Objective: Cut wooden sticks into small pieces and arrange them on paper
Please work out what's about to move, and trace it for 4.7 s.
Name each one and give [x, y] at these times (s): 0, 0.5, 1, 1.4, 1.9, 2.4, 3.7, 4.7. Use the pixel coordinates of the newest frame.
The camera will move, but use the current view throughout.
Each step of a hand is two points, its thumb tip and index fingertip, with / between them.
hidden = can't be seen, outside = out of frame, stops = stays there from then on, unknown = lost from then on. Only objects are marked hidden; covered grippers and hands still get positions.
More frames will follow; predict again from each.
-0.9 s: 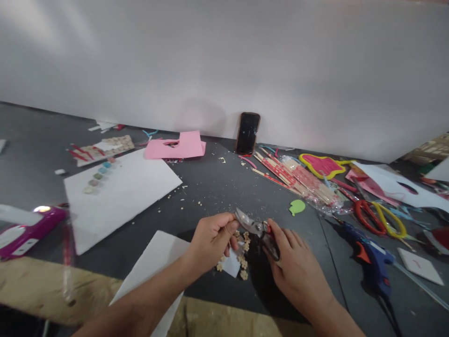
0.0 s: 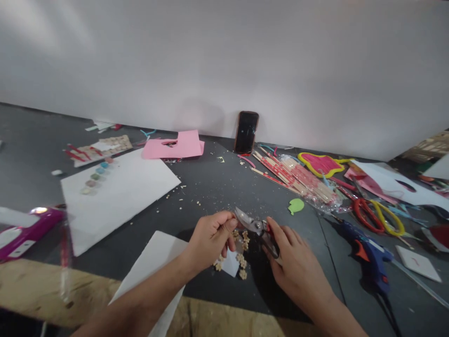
red-handled pruning shears: [260, 230] [260, 236] [259, 241] [263, 232] stops
left hand: [236, 220]/[239, 233] [235, 222]/[240, 234] [236, 221]/[241, 235] [239, 222]/[240, 238] [239, 222]/[242, 236] [240, 223]/[245, 238] [238, 222]/[241, 239] [242, 227]/[241, 246]
right hand: [273, 247]/[266, 219] [271, 256]/[263, 226] [266, 256]/[260, 230] [278, 252]/[269, 218] [273, 249]/[269, 218] [275, 252]/[267, 226] [276, 251]/[270, 230] [273, 251]/[269, 222]

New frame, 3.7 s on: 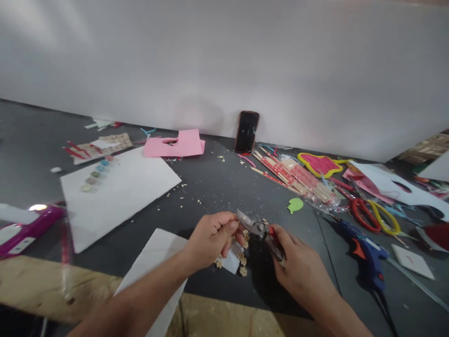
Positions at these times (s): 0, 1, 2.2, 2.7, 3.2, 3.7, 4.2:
red-handled pruning shears: [264, 233] [263, 234] [263, 231] [262, 230] [263, 231] [262, 235] [275, 222]
left hand: [238, 220]/[241, 236] [243, 224]/[241, 243] [239, 221]/[241, 234] [238, 223]/[245, 230] [244, 224]/[244, 240] [242, 225]/[243, 242] [236, 213]/[239, 218]
right hand: [275, 249]/[269, 228] [273, 248]/[268, 221] [277, 251]/[269, 225] [274, 243]/[270, 217] [275, 246]/[270, 219] [273, 253]/[264, 233] [281, 232]/[282, 215]

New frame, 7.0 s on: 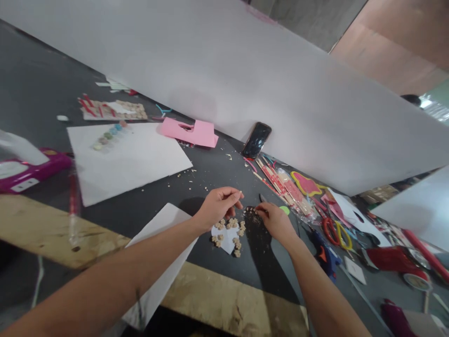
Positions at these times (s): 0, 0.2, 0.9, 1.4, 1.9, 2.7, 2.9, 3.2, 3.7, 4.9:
red-handled pruning shears: [265, 202] [265, 202] [282, 224] [282, 224] [282, 224] [278, 217] [275, 214] [301, 220] [308, 229] [263, 235]
thin wooden stick: [239, 194] [240, 193] [232, 184] [230, 180] [225, 192] [234, 194] [241, 197] [243, 199] [249, 204] [251, 215]
left hand: [242, 193]/[244, 198] [241, 193]/[243, 198] [235, 183]/[238, 187] [230, 179]/[234, 182] [233, 183]/[233, 185] [241, 190]/[243, 190] [245, 201]/[247, 197] [246, 204]/[247, 201] [252, 205]/[253, 207] [256, 215]/[253, 224]
right hand: [256, 211]/[256, 206] [256, 209]/[257, 204] [318, 269]/[309, 258] [350, 330]/[344, 313] [339, 327]/[333, 311] [285, 233]/[287, 225] [278, 227]/[280, 224] [303, 220]/[301, 227] [316, 245]/[304, 231] [278, 253]/[266, 240]

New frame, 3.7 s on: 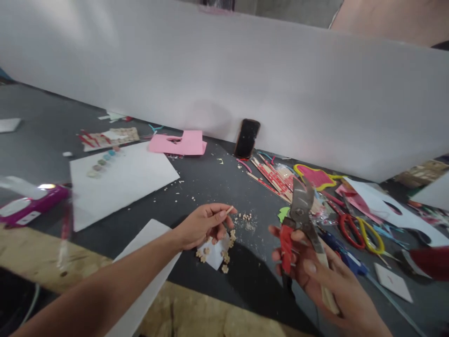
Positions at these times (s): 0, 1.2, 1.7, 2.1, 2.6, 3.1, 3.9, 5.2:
red-handled pruning shears: [302, 234] [260, 243] [260, 245] [261, 248] [259, 247] [258, 254] [260, 249] [258, 252]
thin wooden stick: [229, 211] [233, 223] [234, 227] [234, 228] [233, 232] [233, 237] [234, 231] [234, 240]
left hand: [230, 211]/[235, 213] [236, 222]/[237, 233] [239, 226]/[238, 240] [239, 226]/[237, 243] [239, 231]/[238, 248] [240, 238]/[234, 258] [236, 240]/[238, 252] [241, 243]/[240, 259]
right hand: [306, 255]/[293, 237] [276, 264]/[261, 248] [261, 256]/[265, 231] [268, 258]/[266, 238] [268, 258]/[265, 228] [267, 264]/[263, 236] [273, 260]/[266, 226] [275, 264]/[262, 235]

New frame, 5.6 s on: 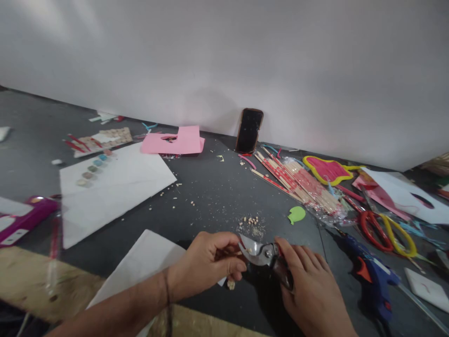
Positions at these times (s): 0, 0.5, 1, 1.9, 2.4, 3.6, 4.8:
left hand: [244, 264]/[246, 264] [249, 258]/[249, 275] [247, 263]/[249, 266] [245, 257]/[246, 278] [244, 256]/[246, 276] [251, 261]/[246, 280] [247, 261]/[249, 280]

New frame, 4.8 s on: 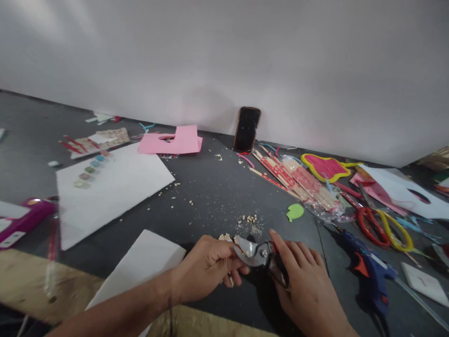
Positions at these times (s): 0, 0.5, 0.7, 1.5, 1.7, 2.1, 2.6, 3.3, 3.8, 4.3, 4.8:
thin wooden stick: [239, 252] [238, 264] [239, 261] [238, 257] [236, 263] [237, 264] [238, 249] [238, 254] [239, 260] [239, 255] [237, 259]
left hand: [245, 259]/[248, 277] [249, 269]/[250, 284] [249, 264]/[250, 279] [244, 262]/[242, 286] [247, 267]/[249, 286] [246, 266]/[249, 281] [242, 257]/[247, 268] [244, 260]/[245, 279] [241, 263]/[248, 280] [240, 256]/[247, 274] [247, 259]/[248, 286]
right hand: [281, 269]/[271, 233] [284, 277]/[268, 243] [287, 276]/[270, 245] [284, 272]/[270, 232] [282, 274]/[268, 235] [288, 280]/[269, 246] [279, 266]/[273, 232] [281, 268]/[275, 229] [283, 276]/[270, 242] [282, 273]/[271, 236] [280, 275]/[270, 235]

